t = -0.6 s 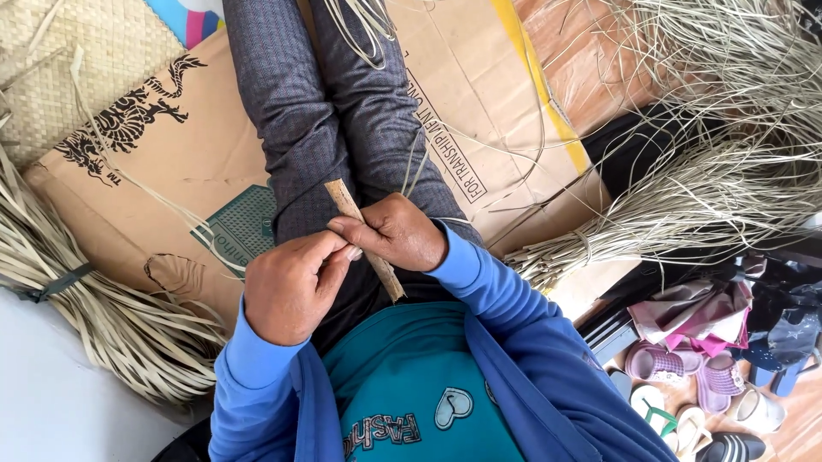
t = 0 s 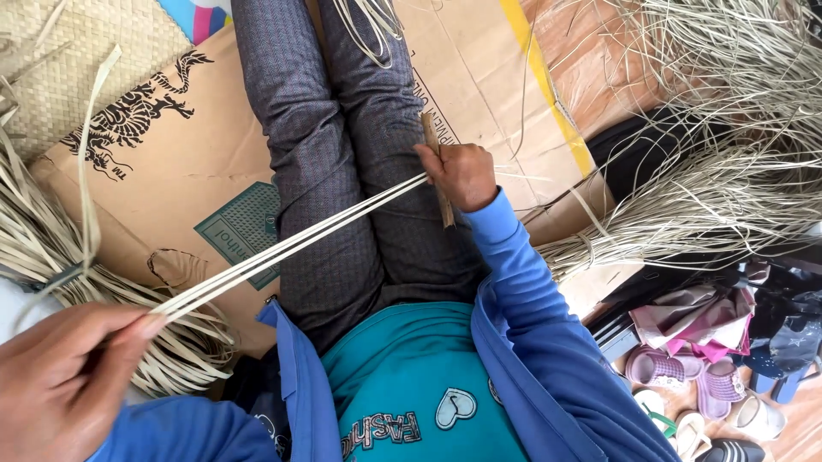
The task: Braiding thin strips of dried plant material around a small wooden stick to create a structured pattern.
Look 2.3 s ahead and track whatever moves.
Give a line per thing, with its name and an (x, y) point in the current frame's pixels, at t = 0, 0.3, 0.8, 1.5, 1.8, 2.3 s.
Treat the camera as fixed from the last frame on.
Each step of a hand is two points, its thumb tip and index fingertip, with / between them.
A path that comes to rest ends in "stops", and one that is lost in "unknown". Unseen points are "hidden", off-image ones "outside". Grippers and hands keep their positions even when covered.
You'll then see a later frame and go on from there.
small flat wooden stick: (437, 169) (418, 181) (391, 189) (439, 160) (460, 181) (388, 200)
few long pale dried plant strips: (293, 244) (271, 221) (320, 228) (360, 209) (363, 205) (353, 222)
left hand: (152, 322)/(151, 315) (88, 244)/(73, 196) (376, 204)/(364, 204) (355, 213)/(351, 215) (367, 208)/(364, 208) (374, 214)/(368, 213)
right hand: (418, 150)/(434, 170) (394, 162)/(415, 184) (367, 176)/(403, 192) (426, 138)/(455, 161) (452, 159)/(442, 157) (361, 185)/(391, 200)

